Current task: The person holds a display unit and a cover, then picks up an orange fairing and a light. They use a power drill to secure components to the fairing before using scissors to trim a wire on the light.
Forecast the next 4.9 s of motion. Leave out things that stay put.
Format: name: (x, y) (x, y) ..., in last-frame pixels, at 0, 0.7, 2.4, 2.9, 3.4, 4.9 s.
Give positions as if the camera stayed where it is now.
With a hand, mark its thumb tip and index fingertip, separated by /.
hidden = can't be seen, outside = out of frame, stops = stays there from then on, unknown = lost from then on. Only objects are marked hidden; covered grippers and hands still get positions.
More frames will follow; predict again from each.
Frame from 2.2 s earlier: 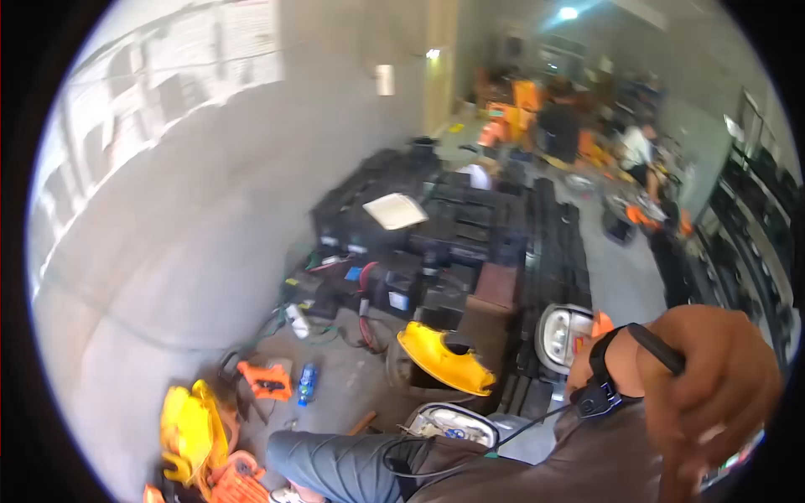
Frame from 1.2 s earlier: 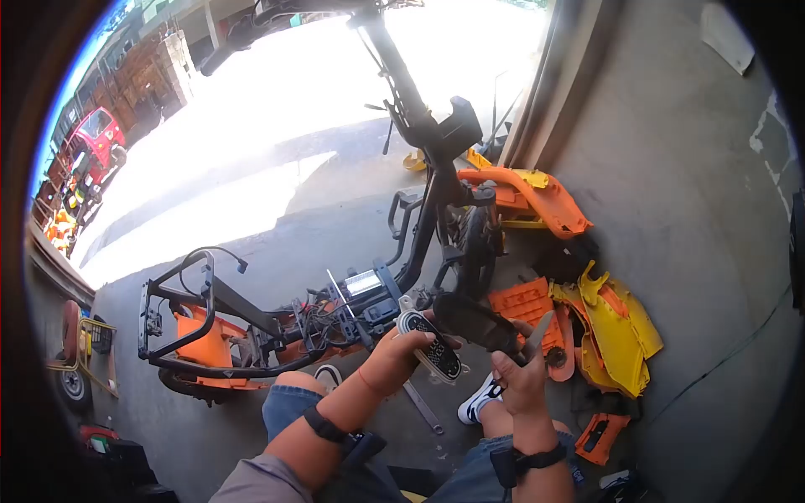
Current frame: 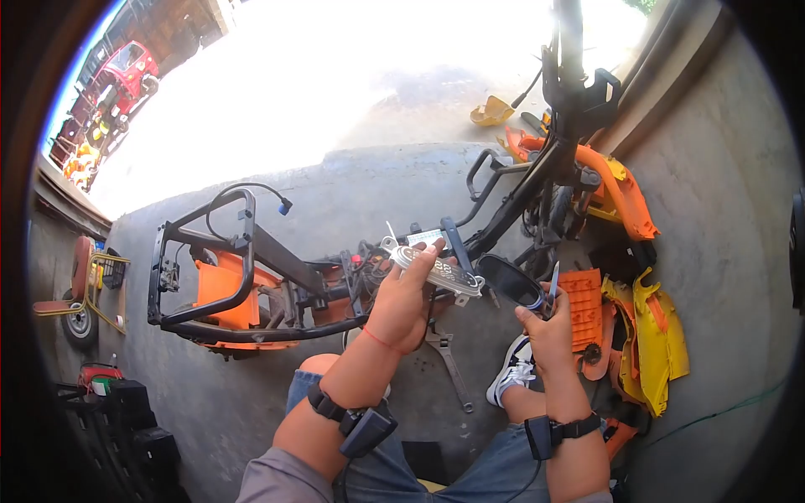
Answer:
oval digital display unit: (436, 270) (427, 287) hidden hidden hidden hidden
dark oval display cover: (509, 280) (489, 267) outside outside outside outside
knife with black handle: (552, 289) (539, 280) outside hidden hidden hidden
left hand: (424, 250)/(425, 239) (425, 268)/(426, 258) (501, 315)/(508, 309) unknown
right hand: (520, 310)/(540, 289) (504, 298)/(524, 272) outside unknown

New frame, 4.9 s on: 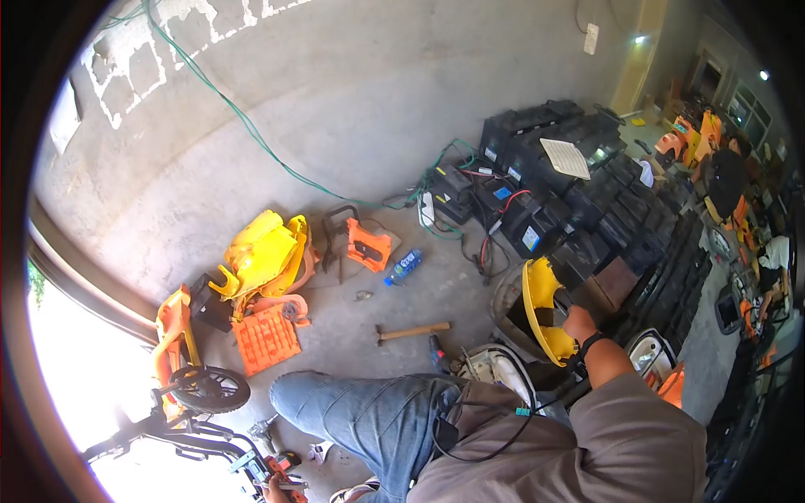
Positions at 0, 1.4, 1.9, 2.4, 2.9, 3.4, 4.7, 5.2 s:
oval digital display unit: hidden (292, 475) (291, 471) (270, 467) (244, 486) outside (201, 476) (206, 473)
dark oval display cover: (562, 306) (506, 304) (505, 306) hidden hidden hidden hidden hidden
knife with black handle: hidden hidden hidden hidden (250, 333) hidden (175, 434) (167, 427)
small curved yellow panel: (542, 308) (540, 297) (527, 294) (527, 294) hidden hidden hidden hidden
left hand: (277, 478)/(282, 470) (282, 464)/(280, 462) (283, 463)/(280, 460) (281, 463)/(280, 465) (244, 480)/(247, 482) outside (204, 479)/(192, 468) (209, 476)/(201, 466)
right hand: (569, 318)/(569, 314) (520, 316)/(519, 315) (513, 321)/(516, 317) (499, 309)/(500, 306) (270, 354)/(264, 331) (256, 473)/(248, 457) (180, 441)/(189, 449) (171, 430)/(183, 444)

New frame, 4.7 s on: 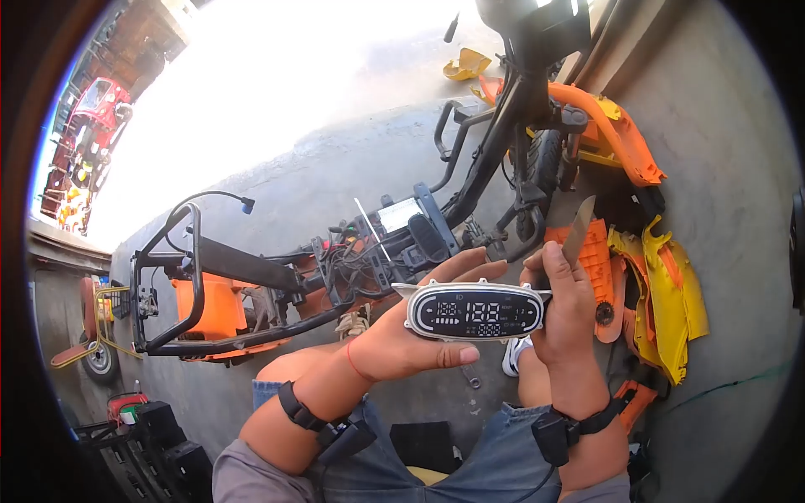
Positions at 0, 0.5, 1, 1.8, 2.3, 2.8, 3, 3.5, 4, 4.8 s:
oval digital display unit: (475, 312) (485, 331) (494, 328) (479, 322) (471, 316) (469, 315) (475, 306) (475, 311) (480, 301) (446, 274)
knife with black handle: (574, 239) (601, 241) (529, 265) (522, 211) (498, 214) (494, 213) (509, 210) (503, 216) (528, 213) (549, 219)
left hand: (482, 360)/(483, 252) (490, 378)/(492, 290) (502, 381)/(500, 286) (494, 350)/(492, 298) (489, 340)/(484, 296) (488, 339)/(482, 294) (486, 334)/(479, 287) (492, 336)/(486, 291) (493, 328)/(486, 282) (462, 306)/(445, 247)
right hand: (554, 245)/(533, 262) (593, 250)/(552, 263) (522, 262)/(518, 248) (528, 248)/(543, 217) (513, 252)/(525, 221) (508, 249)/(520, 220) (523, 246)/(529, 223) (511, 252)/(518, 228) (533, 246)/(538, 223) (551, 246)/(541, 252)

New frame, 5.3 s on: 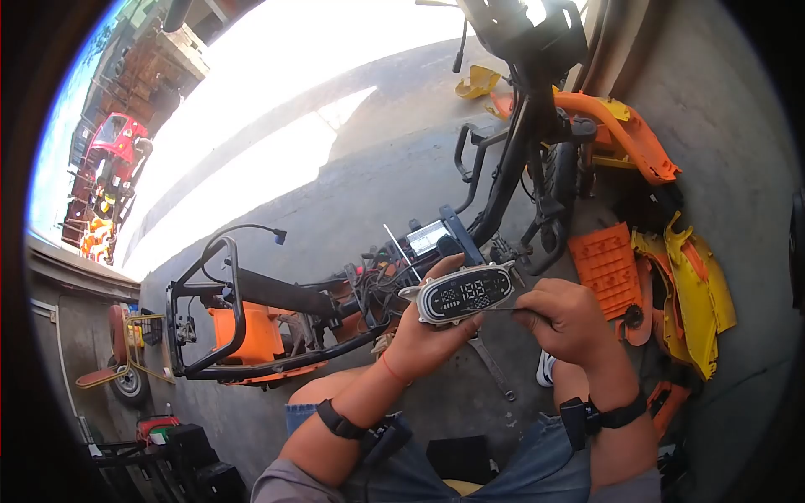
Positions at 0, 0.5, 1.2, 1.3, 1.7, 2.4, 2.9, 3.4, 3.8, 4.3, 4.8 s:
oval digital display unit: (464, 294) (447, 295) (432, 280) (432, 279) (421, 275) (469, 307) (470, 313) (482, 331) (489, 318) (475, 290) (490, 301)
knife with black handle: (508, 311) (480, 312) (469, 303) (467, 301) (478, 302) (515, 289) (514, 292) (529, 313) (539, 300) (554, 323) (530, 363)
left hand: (482, 320)/(460, 264) (465, 325)/(443, 263) (454, 298)/(436, 262) (455, 296)/(434, 262) (437, 292)/(413, 251) (473, 336)/(474, 280) (476, 336)/(487, 294) (478, 351)/(500, 315) (492, 342)/(507, 302) (487, 316)/(478, 272) (496, 323)/(494, 282)
right hand: (523, 316)/(526, 305) (507, 313)/(501, 303) (503, 298)/(495, 284) (502, 298)/(494, 284) (514, 300)/(503, 285) (538, 299)/(537, 291) (543, 294)/(535, 285) (555, 309)/(546, 308) (565, 308)/(557, 303) (577, 327)/(585, 308) (549, 362)/(569, 353)

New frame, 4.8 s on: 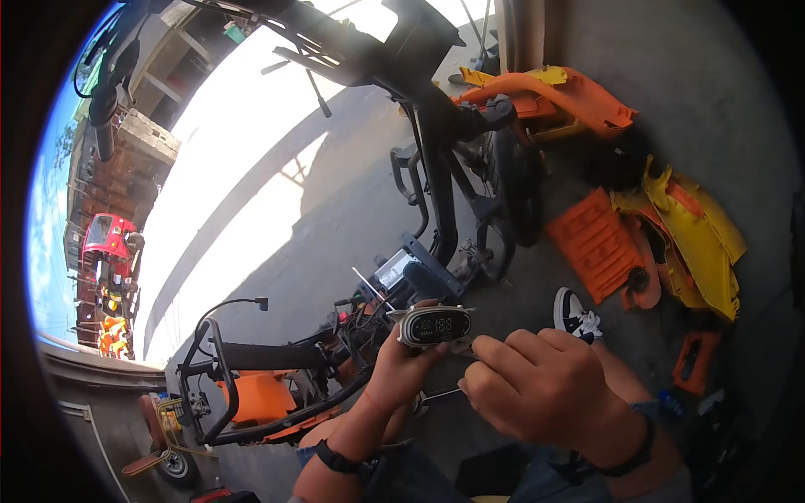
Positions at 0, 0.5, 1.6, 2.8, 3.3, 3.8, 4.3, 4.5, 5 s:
oval digital display unit: (435, 326) (440, 332) (424, 318) (386, 307) (378, 301) (401, 302) (507, 318) (519, 351) (519, 366)
knife with black handle: (447, 394) hidden (502, 291) (436, 262) (619, 328) (703, 357) (739, 369) (705, 410) (702, 410)
left hand: (447, 346)/(435, 305) (453, 354)/(441, 312) (435, 342)/(419, 293) (386, 342)/(404, 309) (373, 343)/(369, 313) (382, 324)/(393, 299) (497, 337)/(495, 303) (508, 365)/(504, 336) (512, 376)/(509, 367)
right hand: (475, 387)/(490, 377) (464, 484)/(509, 491) (512, 266)/(529, 297) (447, 274)/(468, 275) (517, 313)/(514, 308) (516, 337)/(515, 328) (729, 366)/(726, 361) (701, 402)/(697, 402) (692, 384)/(690, 392)

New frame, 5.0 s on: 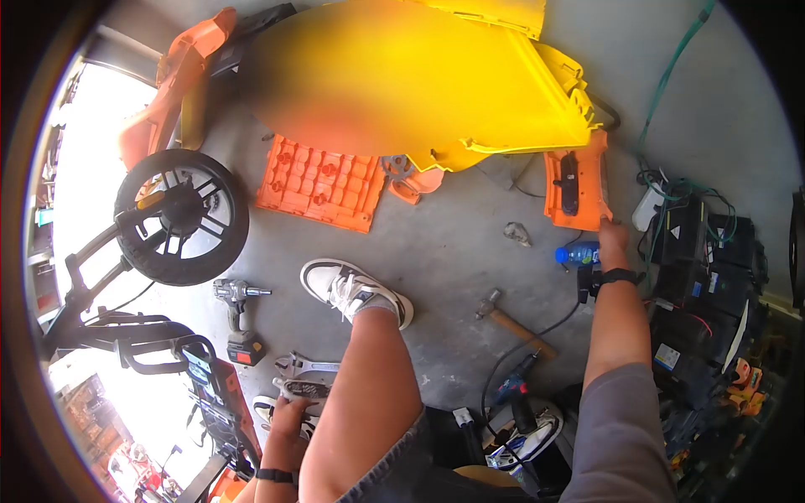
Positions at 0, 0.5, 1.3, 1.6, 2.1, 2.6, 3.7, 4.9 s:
oval digital display unit: (303, 390) (335, 350) (317, 358) (317, 358) hidden hidden hidden hidden
knife with black handle: (633, 266) (626, 275) outside hidden (198, 487) (145, 457) (153, 445) (199, 482)
orange fairing with light and number plate: (577, 184) (545, 248) hidden hidden (175, 480) (177, 485) (210, 463) (205, 462)
left hand: (308, 401)/(305, 389) (330, 360)/(326, 353) outside/(159, 496) outside (175, 497)/(180, 480) (207, 486)/(186, 478) (187, 449)/(212, 442) (179, 448)/(195, 434)
right hand: (600, 216)/(605, 224) (600, 287)/(603, 289) outside outside (204, 490)/(208, 478) (153, 465)/(172, 465) (159, 462)/(175, 449) (197, 487)/(206, 485)

